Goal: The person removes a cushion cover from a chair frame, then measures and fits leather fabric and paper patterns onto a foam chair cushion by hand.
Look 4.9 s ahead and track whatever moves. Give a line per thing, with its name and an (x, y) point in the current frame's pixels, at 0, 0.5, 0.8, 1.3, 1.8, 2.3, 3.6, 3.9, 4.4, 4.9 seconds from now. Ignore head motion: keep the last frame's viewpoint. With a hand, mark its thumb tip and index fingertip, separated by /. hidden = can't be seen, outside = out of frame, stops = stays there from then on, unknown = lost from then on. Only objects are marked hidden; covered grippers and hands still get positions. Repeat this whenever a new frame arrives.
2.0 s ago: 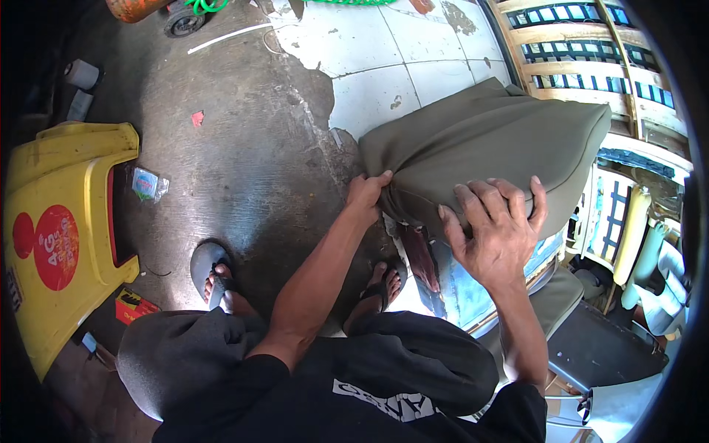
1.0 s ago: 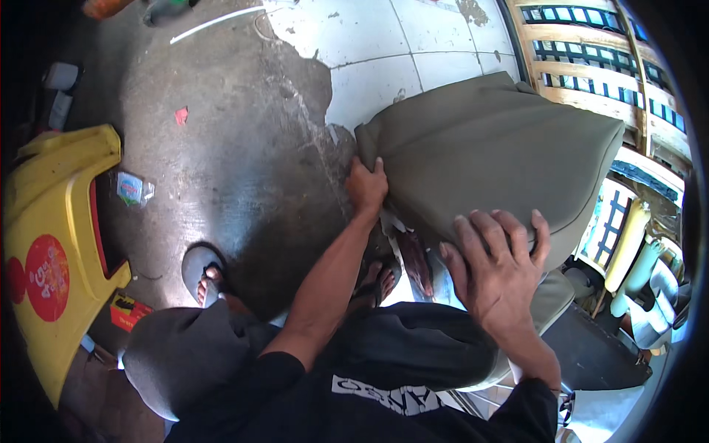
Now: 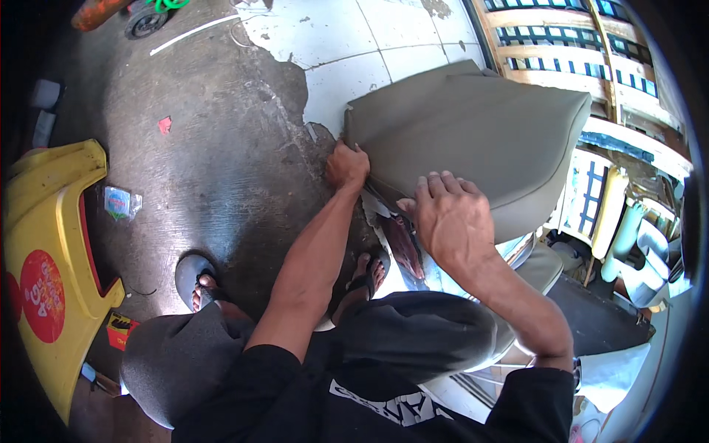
olive armrest cover: (471, 144) (477, 139) (483, 143) (471, 141) (439, 130) (470, 110) (475, 98) (504, 130) (499, 139) (499, 139)
left hand: (357, 140)/(347, 145) (367, 142)/(355, 143) (365, 143)/(353, 143) (356, 140)/(344, 144) (354, 112)/(320, 98) (484, 87)/(458, 100) (369, 126)/(363, 122) (404, 97)/(412, 113) (448, 80)/(460, 109) (405, 110)/(396, 103)
right hand: (412, 201)/(430, 178) (414, 172)/(425, 157) (406, 214)/(403, 180) (398, 219)/(418, 182) (540, 163)/(534, 133) (557, 156)/(560, 129) (483, 244)/(488, 239) (494, 337)/(505, 347) (499, 334)/(509, 344) (490, 325)/(501, 334)

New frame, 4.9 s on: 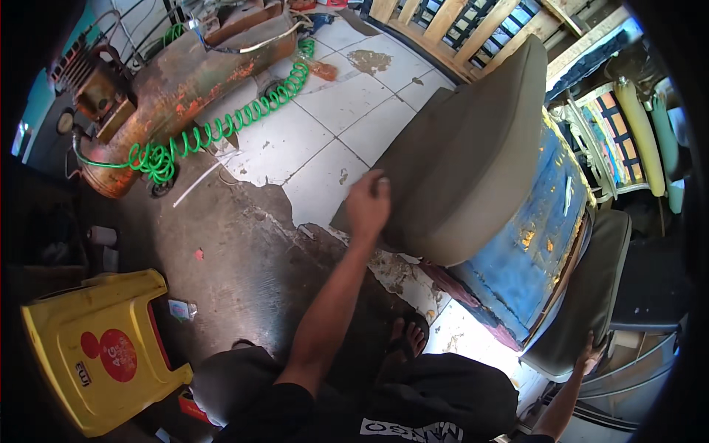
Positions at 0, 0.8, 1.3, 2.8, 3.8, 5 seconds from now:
left hand: (383, 177)/(378, 175) (350, 181)/(355, 173) (330, 167)/(340, 170) (488, 34)/(460, 53) outside outside
right hand: (592, 330)/(608, 332) (599, 336)/(611, 336) (521, 390)/(517, 388) outside outside outside

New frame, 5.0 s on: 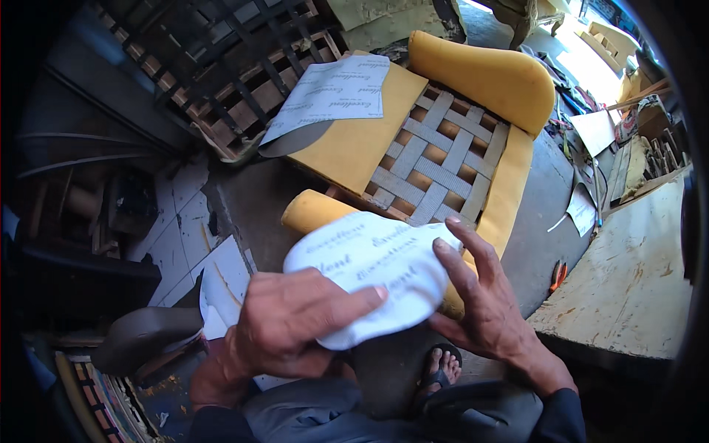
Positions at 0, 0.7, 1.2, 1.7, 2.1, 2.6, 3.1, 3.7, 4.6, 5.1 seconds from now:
brown leather piece with white printed backing: (371, 271) (545, 275) (536, 387) (466, 387) stops
larger brown leather piece with white printed backing: (332, 97) (332, 97) (332, 97) (329, 92) (321, 96) (291, 186) (394, 293) (396, 296) (368, 339) (358, 327)
left hand: (349, 325)/(381, 294) (311, 152)/(309, 143) (275, 123)/(273, 113) (273, 128)/(260, 121) (258, 139)/(258, 139) (205, 194)/(224, 185) (419, 426)/(463, 409) (407, 430)/(449, 424) (328, 337)/(315, 316) (282, 277)/(270, 276)
right hand: (426, 310)/(433, 241) (585, 323)/(614, 295) (571, 430)/(584, 416) (518, 375)/(542, 328) (471, 325)/(507, 284) (488, 325)/(517, 277) (432, 387)/(437, 327) (436, 435)/(428, 425) (427, 393)/(422, 385) (446, 323)/(462, 305)

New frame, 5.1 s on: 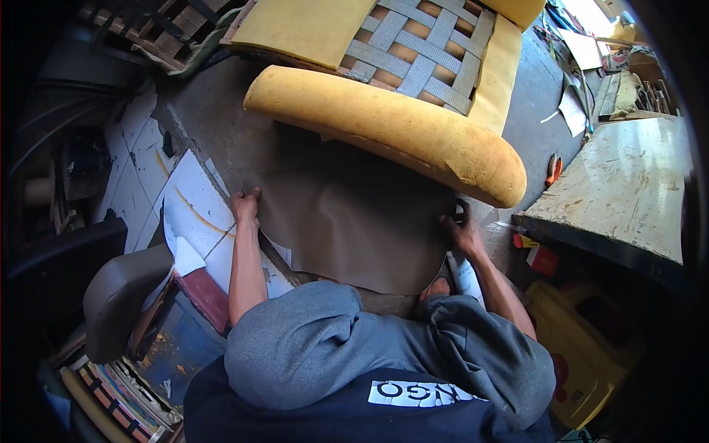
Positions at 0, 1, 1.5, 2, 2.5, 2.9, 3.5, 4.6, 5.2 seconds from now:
brown leather piece with white printed backing: (468, 279) (468, 279) (468, 279) (468, 279) (468, 279) (468, 279) (486, 258) (353, 221) (421, 261)
larger brown leather piece with white printed backing: (354, 221) (366, 240) (331, 153) (380, 250) (361, 237) (394, 236) (340, 219) stops
left hand: (261, 181)/(248, 183) (360, 240)/(370, 184) (243, 142)/(242, 129) (367, 361)/(410, 335) (345, 192)/(342, 171) (321, 186)/(324, 172) (421, 254)/(432, 222) (223, 190)/(237, 186) (376, 260)/(381, 209)
right hand: (448, 216)/(462, 198) (427, 263)/(414, 250) (465, 237)/(456, 224) (429, 250)/(418, 196) (435, 240)/(446, 226) (475, 218)/(474, 206) (459, 275)/(461, 258) (443, 348)/(414, 312) (438, 240)/(443, 225)

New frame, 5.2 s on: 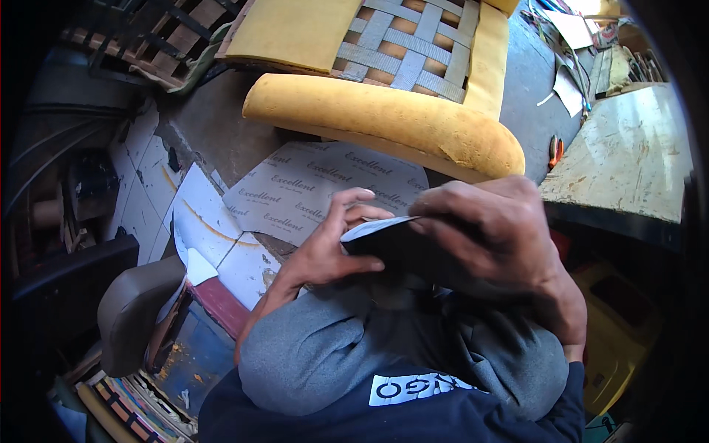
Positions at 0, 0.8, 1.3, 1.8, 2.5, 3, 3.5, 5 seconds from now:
brown leather piece with white printed backing: (415, 249) (354, 169) (383, 166) (379, 167) (380, 185) (396, 156) (387, 155) (383, 154)
left hand: (376, 256)/(374, 204) (254, 123)/(253, 115) (242, 120)/(242, 114) (240, 121)/(239, 116) (239, 136)/(237, 128) (240, 120)/(238, 112) (235, 115)/(232, 111) (234, 111)/(234, 110)
right hand: (426, 224)/(429, 208) (503, 199)/(503, 188) (506, 192)/(512, 186) (511, 188)/(517, 185) (507, 208)/(507, 201) (522, 182)/(520, 178) (520, 184)/(520, 177) (519, 179)/(520, 173)

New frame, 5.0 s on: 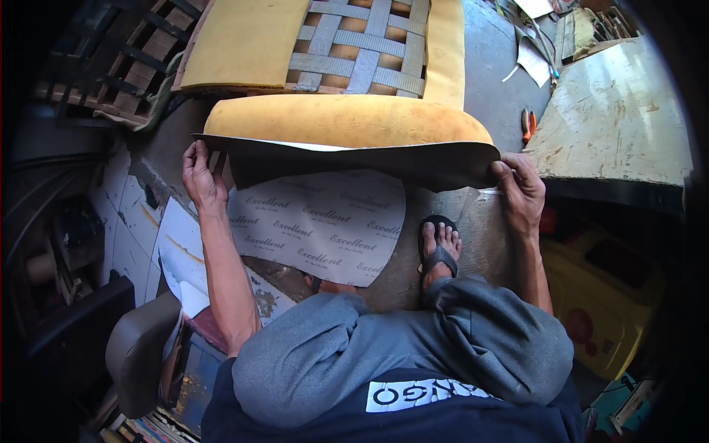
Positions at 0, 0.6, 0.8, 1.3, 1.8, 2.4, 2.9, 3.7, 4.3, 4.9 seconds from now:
brown leather piece with white printed backing: (349, 162) (351, 165) (334, 178) (322, 234) (326, 226) (274, 195) stops
larger brown leather piece with white printed backing: (319, 224) (319, 224) (319, 224) (319, 224) (319, 224) (270, 325) (243, 241) outside outside (366, 76)
left hand: (198, 140)/(198, 138) (197, 143)/(200, 139) (170, 178)/(172, 173) (213, 192)/(210, 193) (236, 216)/(234, 210) (206, 361)/(211, 345) (164, 230)/(115, 150) unknown
right hand: (494, 164)/(494, 157) (497, 166)/(496, 161) (495, 212)/(496, 212) (440, 212)/(440, 199) (442, 206)/(446, 183) (323, 232)/(310, 205) (344, 230)/(336, 210) outside outside (491, 133)/(490, 117)

